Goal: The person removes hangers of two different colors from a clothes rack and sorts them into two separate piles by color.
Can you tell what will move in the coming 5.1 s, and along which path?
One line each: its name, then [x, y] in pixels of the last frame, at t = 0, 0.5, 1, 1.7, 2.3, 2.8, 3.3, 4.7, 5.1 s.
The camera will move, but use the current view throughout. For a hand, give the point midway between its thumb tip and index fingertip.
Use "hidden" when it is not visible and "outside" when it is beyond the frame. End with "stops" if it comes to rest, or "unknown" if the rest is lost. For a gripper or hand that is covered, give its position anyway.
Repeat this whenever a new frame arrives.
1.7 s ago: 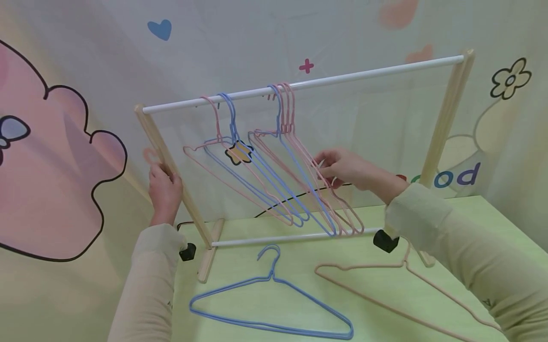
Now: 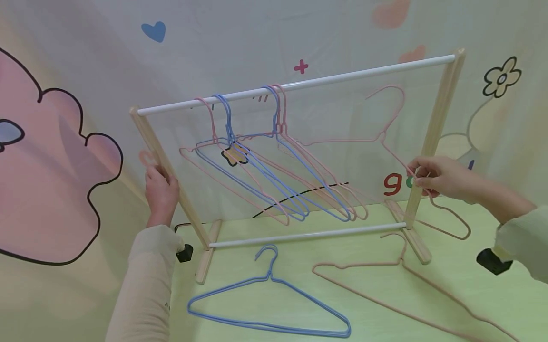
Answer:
pink wire hanger: [383, 167] [387, 193] [392, 220] [402, 255] [407, 274] [407, 282] [407, 286] stops
right hand: [404, 180] [411, 202] [415, 225] [424, 252] [430, 269] [430, 277] [429, 281] [391, 215] [363, 191]

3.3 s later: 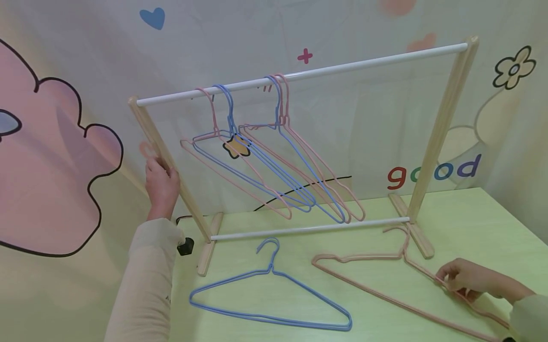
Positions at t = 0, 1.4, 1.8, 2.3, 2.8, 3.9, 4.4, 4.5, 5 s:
pink wire hanger: [300, 155] [300, 155] [300, 155] [300, 155] [300, 155] [327, 119] [368, 119] [378, 123] [402, 155]
right hand: [432, 277] [395, 211] [368, 186] [337, 167] [322, 166] [362, 144] [408, 142] [416, 145] [441, 171]

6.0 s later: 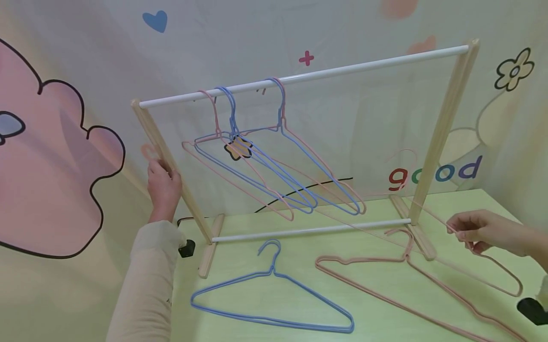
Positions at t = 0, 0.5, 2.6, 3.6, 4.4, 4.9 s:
pink wire hanger: [411, 220] [412, 253] [410, 282] stops
right hand: [443, 230] [443, 255] [447, 273] [393, 209] [347, 166] [327, 162]

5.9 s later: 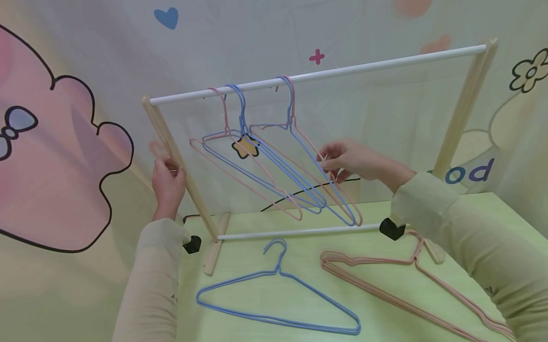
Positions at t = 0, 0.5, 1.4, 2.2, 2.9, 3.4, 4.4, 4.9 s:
pink wire hanger: [305, 157] [315, 138] [372, 140] [410, 177] [417, 230] [418, 256] [421, 279] [421, 285]
right hand: [319, 165] [333, 153] [396, 158] [434, 191] [438, 231] [443, 254] [448, 279] [450, 286]

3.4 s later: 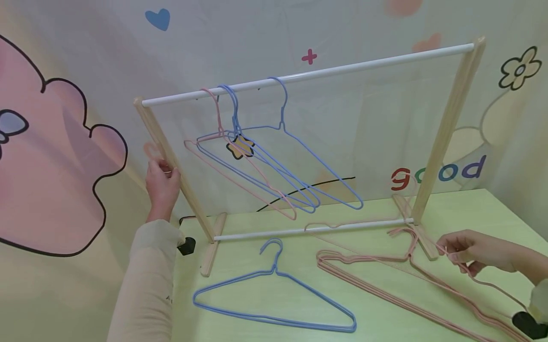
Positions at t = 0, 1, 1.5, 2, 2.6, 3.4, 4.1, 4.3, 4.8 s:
pink wire hanger: [411, 253] [414, 275] [415, 282] stops
blue wire hanger: [293, 154] [293, 154] [293, 154] [293, 154] [293, 154] [293, 154] [294, 144] [304, 143] [333, 150]
right hand: [435, 251] [441, 276] [444, 282] [420, 253] [374, 193] [335, 169] [331, 169] [343, 167] [379, 172]

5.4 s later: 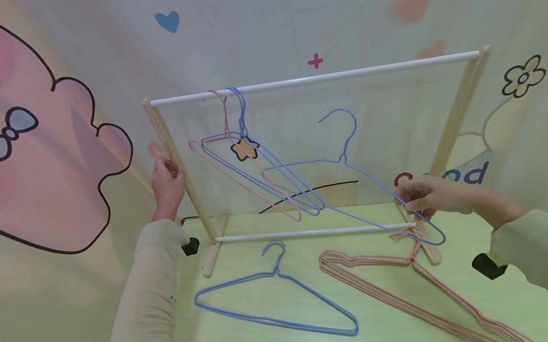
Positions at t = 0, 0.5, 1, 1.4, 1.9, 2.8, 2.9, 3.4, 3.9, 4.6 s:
blue wire hanger: [348, 185] [343, 210] [329, 238] [312, 264] [290, 280] [283, 288] [283, 289] [279, 296] stops
right hand: [395, 207] [388, 233] [374, 258] [361, 277] [339, 291] [326, 288] [328, 289] [325, 290] [314, 261] [304, 221]

